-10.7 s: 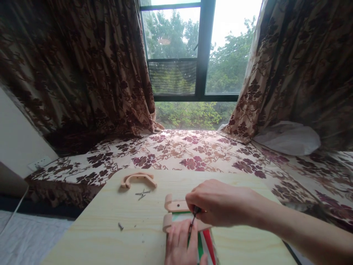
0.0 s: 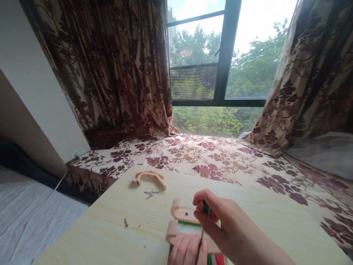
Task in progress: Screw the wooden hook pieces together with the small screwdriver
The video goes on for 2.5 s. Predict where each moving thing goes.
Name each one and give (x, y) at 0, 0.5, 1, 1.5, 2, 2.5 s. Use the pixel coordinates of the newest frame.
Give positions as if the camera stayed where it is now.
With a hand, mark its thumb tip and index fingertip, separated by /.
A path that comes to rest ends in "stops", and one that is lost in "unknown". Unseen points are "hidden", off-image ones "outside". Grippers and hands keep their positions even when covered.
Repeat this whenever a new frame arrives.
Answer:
right hand: (200, 213)/(196, 212) (201, 215)/(197, 214) (204, 216)/(200, 214) (210, 222)/(203, 224) (206, 229)/(198, 231) (208, 229)/(200, 229)

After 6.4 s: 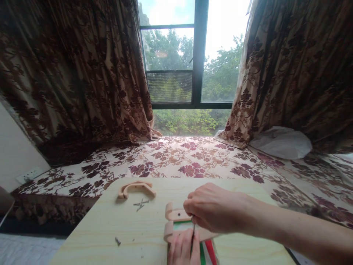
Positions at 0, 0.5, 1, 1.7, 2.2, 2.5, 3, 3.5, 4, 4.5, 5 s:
small black-handled screwdriver: (195, 223) (196, 223) (205, 219) (201, 223) (200, 223) (199, 223) (198, 221) (193, 225) (193, 223) stops
right hand: (199, 216)/(201, 220) (201, 216)/(203, 219) (211, 218)/(216, 224) (206, 223)/(210, 229) (205, 226)/(209, 231) (205, 225)/(208, 231) (204, 220)/(208, 228) (197, 221)/(197, 228) (198, 219)/(195, 224) (199, 216)/(200, 221) (200, 216)/(202, 223)

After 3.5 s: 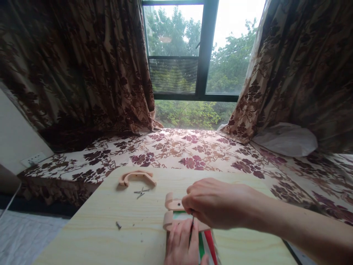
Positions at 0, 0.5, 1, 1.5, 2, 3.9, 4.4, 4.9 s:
right hand: (198, 211)/(198, 218) (199, 210)/(196, 214) (200, 206)/(201, 211) (201, 207)/(203, 213) (203, 208)/(205, 213) (202, 206)/(204, 210) (202, 205)/(204, 209) (202, 207)/(201, 209)

